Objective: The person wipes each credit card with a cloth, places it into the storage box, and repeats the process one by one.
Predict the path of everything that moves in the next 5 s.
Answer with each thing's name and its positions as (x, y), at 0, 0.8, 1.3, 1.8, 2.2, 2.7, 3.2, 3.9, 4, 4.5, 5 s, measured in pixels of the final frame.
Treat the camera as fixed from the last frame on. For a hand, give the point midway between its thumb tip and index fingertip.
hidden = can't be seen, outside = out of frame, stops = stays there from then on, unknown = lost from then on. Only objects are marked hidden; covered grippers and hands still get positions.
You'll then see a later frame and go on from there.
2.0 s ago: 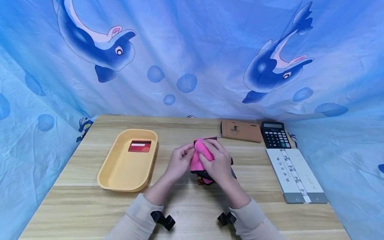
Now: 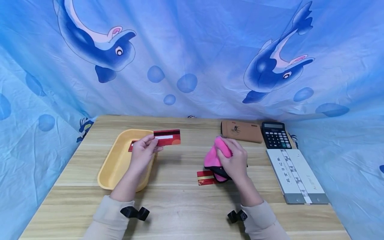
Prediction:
pink and black cloth: (217, 159) (219, 161) (219, 161) (220, 162) (220, 162) (226, 161) (233, 161) (234, 162) stops
red credit card: (167, 137) (140, 139) (140, 143) (140, 145) stops
left hand: (154, 138) (125, 138) (127, 143) (126, 140) (131, 136) (154, 136) (184, 159) (202, 177) (202, 178) (200, 178) (197, 177)
right hand: (216, 143) (218, 144) (219, 145) (219, 145) (220, 146) (226, 145) (234, 145) (237, 146) stops

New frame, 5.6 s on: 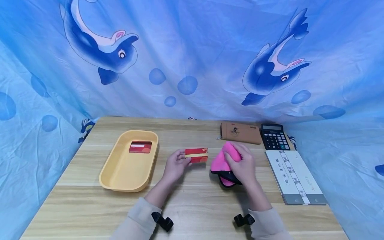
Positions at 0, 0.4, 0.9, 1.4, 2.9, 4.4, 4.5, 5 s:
pink and black cloth: (224, 163) (211, 160) (206, 162) (202, 165) (217, 163) (205, 161) (204, 162) (203, 164)
red credit card: (196, 155) (201, 149) (199, 148) (215, 149) (197, 147) (211, 141) stops
left hand: (187, 156) (197, 151) (193, 149) (196, 151) (187, 150) (198, 149) stops
right hand: (224, 148) (206, 146) (204, 146) (196, 153) (217, 148) (198, 148) stops

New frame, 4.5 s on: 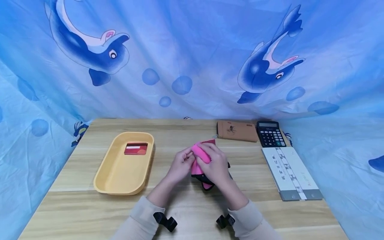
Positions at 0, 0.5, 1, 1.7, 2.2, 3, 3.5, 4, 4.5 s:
pink and black cloth: (200, 163) (200, 165) (204, 166) (217, 164) (220, 164) (219, 163) (219, 164) (223, 164) (239, 162)
red credit card: (208, 143) (208, 143) (197, 152) (177, 141) (151, 137) (138, 143) (136, 148) stops
left hand: (194, 152) (194, 153) (190, 155) (165, 144) (137, 138) (122, 143) (121, 145) (124, 142) (133, 140)
right hand: (195, 150) (196, 150) (203, 150) (217, 147) (221, 147) (219, 147) (219, 148) (222, 147) (242, 147)

